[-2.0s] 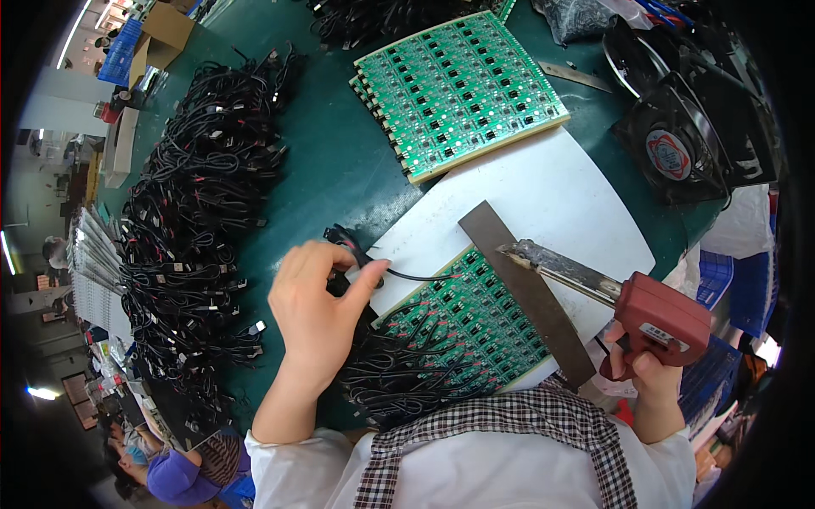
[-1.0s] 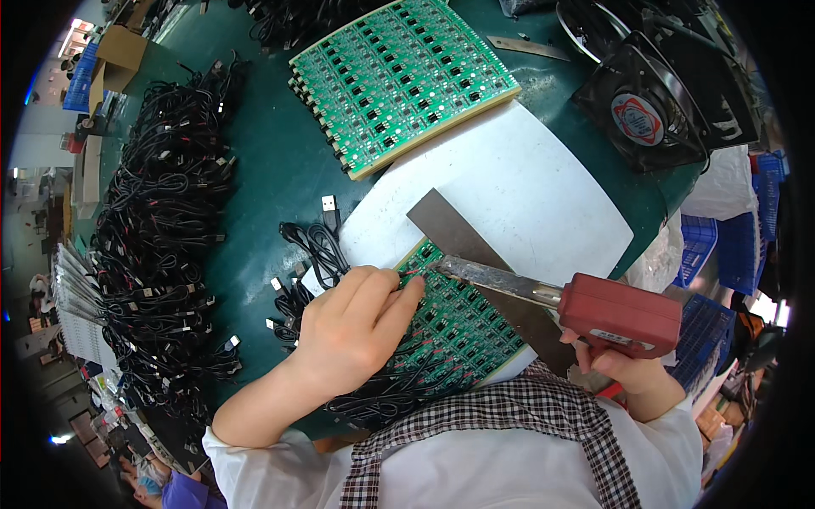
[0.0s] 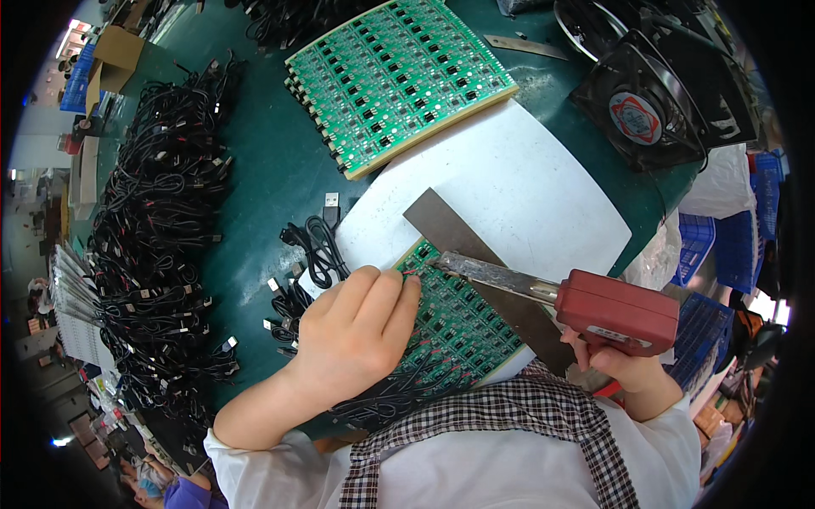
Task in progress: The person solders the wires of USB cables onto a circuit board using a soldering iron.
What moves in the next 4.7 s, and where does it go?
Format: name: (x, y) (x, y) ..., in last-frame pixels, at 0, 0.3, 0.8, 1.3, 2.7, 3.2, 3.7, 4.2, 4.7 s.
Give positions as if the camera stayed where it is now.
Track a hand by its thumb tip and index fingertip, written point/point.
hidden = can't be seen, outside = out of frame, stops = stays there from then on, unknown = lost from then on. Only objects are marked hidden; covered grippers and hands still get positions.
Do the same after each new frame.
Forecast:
red soldering gun: (583, 303) (586, 301) (580, 314) (617, 323) (572, 212) (578, 210) (643, 231) (654, 223) (637, 286)
black USB cable: (317, 246) (317, 242) (327, 248) (330, 249) (302, 259) stops
black USB cable: hidden hidden hidden hidden hidden hidden (120, 239) (75, 290) (302, 280)
left hand: (394, 309)/(413, 281) (392, 301)/(407, 275) (398, 316)/(417, 284) (402, 313)/(418, 285) (409, 312)/(416, 269) (414, 311)/(419, 260) (127, 241)/(125, 230) (38, 277)/(38, 260) (343, 259)/(349, 248)
right hand: (583, 368)/(570, 291) (588, 369)/(577, 293) (579, 375)/(572, 297) (575, 389)/(586, 329) (576, 241)/(582, 193) (589, 230)/(599, 197) (620, 262)/(661, 228) (619, 278)/(642, 236) (617, 339)/(624, 288)

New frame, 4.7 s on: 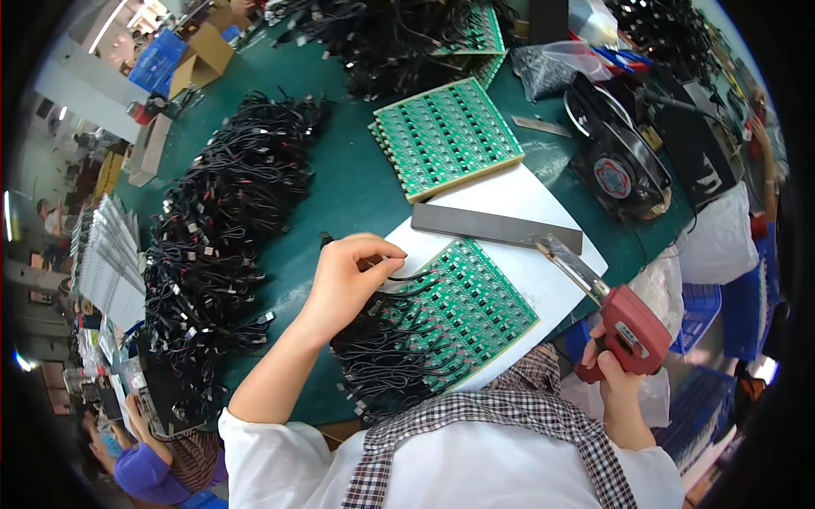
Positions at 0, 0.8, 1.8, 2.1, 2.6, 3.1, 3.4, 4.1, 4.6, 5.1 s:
red soldering gun: (618, 312) (575, 330) (559, 345) (557, 344) (570, 337) (559, 351) (557, 351) (596, 323) (596, 324) (590, 328)
black USB cable: (363, 274) (361, 288) (360, 291) (359, 292) (357, 289) (359, 295) (359, 292) (357, 295) (357, 295) hidden
black USB cable: hidden hidden hidden hidden hidden hidden hidden hidden (242, 215) (405, 314)
left hand: (398, 264)/(404, 259) (431, 311)/(445, 288) (433, 316)/(450, 295) (431, 315)/(446, 295) (428, 315)/(446, 292) (433, 319)/(454, 297) (433, 318)/(452, 297) (442, 313)/(448, 291) (230, 205)/(226, 202) (424, 299)/(425, 295)
right hand: (600, 353)/(608, 316) (567, 379)/(571, 314) (552, 387)/(561, 327) (552, 384)/(558, 325) (575, 384)/(572, 319) (553, 393)/(559, 334) (552, 392)/(556, 335) (596, 361)/(593, 325) (595, 360)/(593, 325) (592, 364)/(586, 319)

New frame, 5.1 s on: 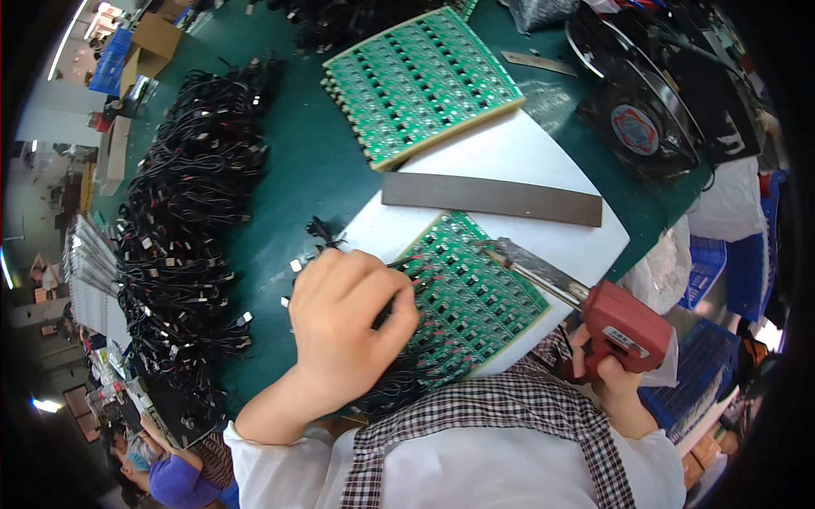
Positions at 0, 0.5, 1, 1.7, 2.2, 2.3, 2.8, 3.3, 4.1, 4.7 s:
red soldering gun: (604, 312) (594, 328) (580, 335) (582, 333) (585, 334) (582, 338) (573, 343) (608, 316) (606, 316) (601, 327)
black USB cable: (376, 316) (340, 306) (333, 298) (333, 298) (334, 299) (334, 300) (335, 299) (339, 300) (340, 298) hidden
black USB cable: hidden hidden hidden hidden hidden hidden hidden hidden (298, 203) (362, 255)
black USB cable: hidden hidden hidden hidden hidden hidden hidden hidden (323, 200) (369, 208)
left hand: (398, 292)/(397, 290) (430, 325)/(445, 292) (425, 323)/(440, 287) (427, 322)/(443, 286) (428, 319)/(444, 286) (429, 321)/(446, 287) (430, 326)/(449, 290) (443, 318)/(447, 296) (266, 213)/(270, 198) (433, 316)/(449, 296)
right hand: (606, 362)/(597, 295) (591, 385)/(591, 304) (571, 389)/(579, 310) (570, 392)/(579, 311) (580, 390)/(585, 310) (578, 391)/(580, 313) (566, 396)/(579, 319) (602, 364)/(598, 315) (603, 363)/(597, 303) (597, 383)/(596, 304)

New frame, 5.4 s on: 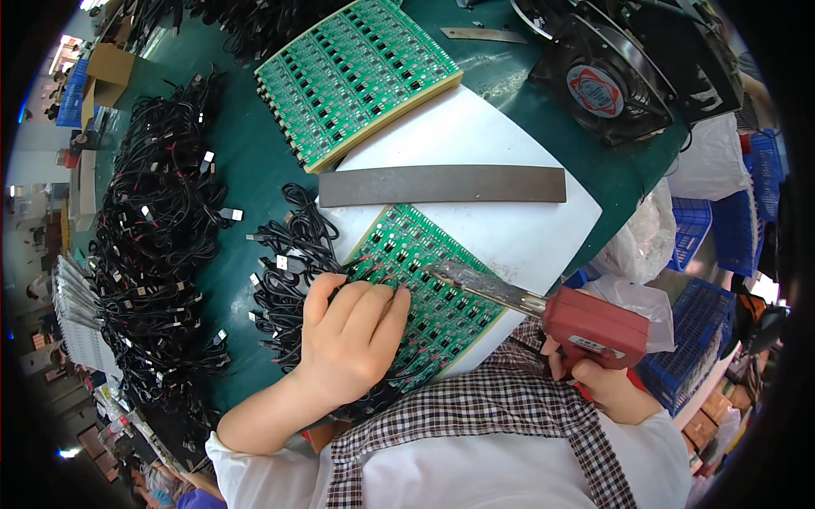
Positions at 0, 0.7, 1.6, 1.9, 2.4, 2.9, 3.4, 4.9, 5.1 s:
red soldering gun: (567, 317) (552, 330) (561, 337) (554, 339) (589, 318) (598, 312) (599, 317) (575, 330) (563, 335)
black USB cable: (306, 258) (304, 258) (316, 267) (316, 264) (319, 271) (324, 267) hidden hidden hidden
black USB cable: hidden hidden hidden hidden hidden hidden (185, 291) (309, 312) (306, 311)
black USB cable: (303, 210) (303, 210) (303, 210) (303, 210) (303, 210) (303, 210) (263, 232) (259, 205) (259, 205)
left hand: (387, 317)/(403, 295) (396, 324)/(403, 296) (401, 326)/(412, 299) (400, 324)/(411, 297) (410, 330)/(416, 304) (340, 368)/(366, 346) (145, 310)/(139, 277) (402, 335)/(415, 303) (405, 333)/(415, 299)
right hand: (574, 378)/(562, 290) (548, 382)/(550, 306) (561, 387)/(558, 310) (549, 391)/(554, 310) (589, 373)/(581, 300) (599, 366)/(586, 298) (603, 367)/(589, 303) (578, 389)/(563, 302) (565, 390)/(560, 306)

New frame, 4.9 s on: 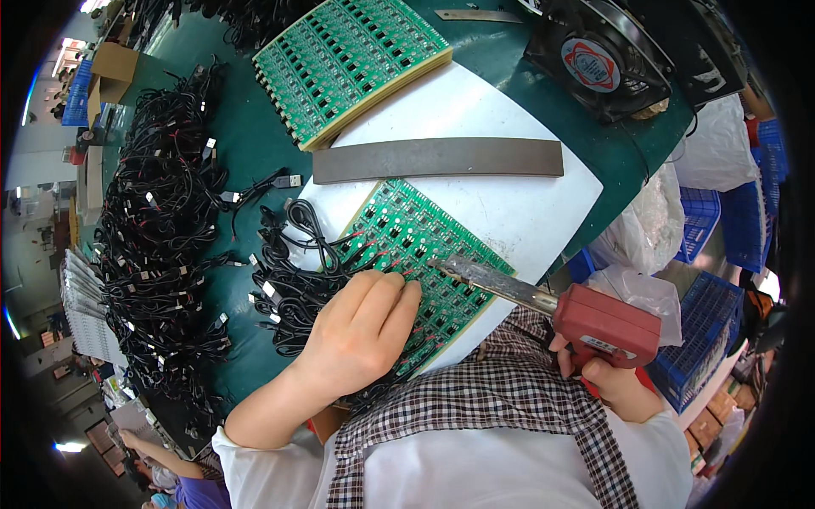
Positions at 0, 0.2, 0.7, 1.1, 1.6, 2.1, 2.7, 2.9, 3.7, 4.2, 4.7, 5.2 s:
red soldering gun: (578, 316) (566, 321) (556, 329) (562, 328) (568, 326) (561, 330) (593, 309) (599, 303) (586, 304) (586, 292) (590, 298) (593, 317)
black USB cable: (259, 190) (259, 190) (259, 190) (259, 190) (259, 190) (259, 190) (259, 190) (259, 190) (266, 191) (222, 200) (237, 247) (305, 272)
left hand: (398, 318)/(410, 284) (400, 316)/(410, 280) (400, 316)/(411, 281) (399, 316)/(412, 280) (394, 313)/(411, 281) (397, 309)/(416, 283) (404, 322)/(412, 289) (233, 228)/(225, 219) (223, 206)/(223, 200) (177, 211)/(174, 205) (198, 230)/(213, 207) (390, 323)/(411, 286)
right hand: (580, 378)/(566, 286) (567, 379)/(564, 291) (547, 382)/(555, 315) (553, 388)/(556, 317) (560, 382)/(562, 297) (550, 391)/(564, 301) (594, 364)/(583, 298) (597, 360)/(588, 295) (592, 356)/(582, 295) (593, 349)/(578, 293) (591, 350)/(586, 292) (589, 379)/(591, 288)

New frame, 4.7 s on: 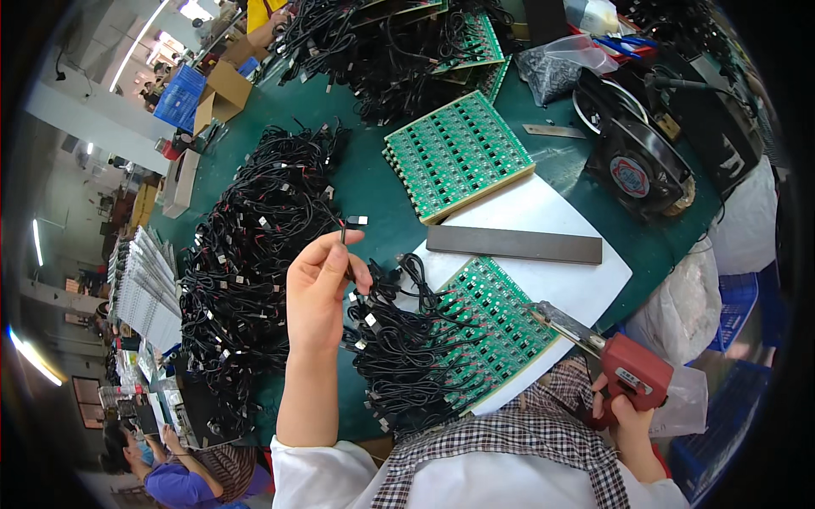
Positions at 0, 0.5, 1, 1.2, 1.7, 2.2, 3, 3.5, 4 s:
red soldering gun: (618, 358) (618, 371) (598, 389) (595, 390) (601, 387) (599, 393) (627, 371) (623, 362) (624, 365)
black USB cable: (357, 274) (399, 309) (393, 316) (394, 316) (393, 317) (393, 320) (411, 317) (402, 312) (402, 312)
black USB cable: hidden hidden hidden hidden hidden hidden hidden (298, 173) (316, 171)
left hand: (346, 248)/(358, 237) (463, 356)/(486, 329) (469, 357)/(485, 335) (469, 356)/(485, 334) (469, 358)/(485, 333) (474, 365)/(491, 338) (486, 370)/(497, 344) (307, 180)/(302, 176) (312, 170)/(306, 168)
right hand: (614, 397)/(616, 356) (610, 417)/(620, 352) (589, 430)/(601, 367) (585, 430)/(598, 371) (585, 432)/(599, 369) (591, 438)/(606, 369) (622, 411)/(619, 366) stops

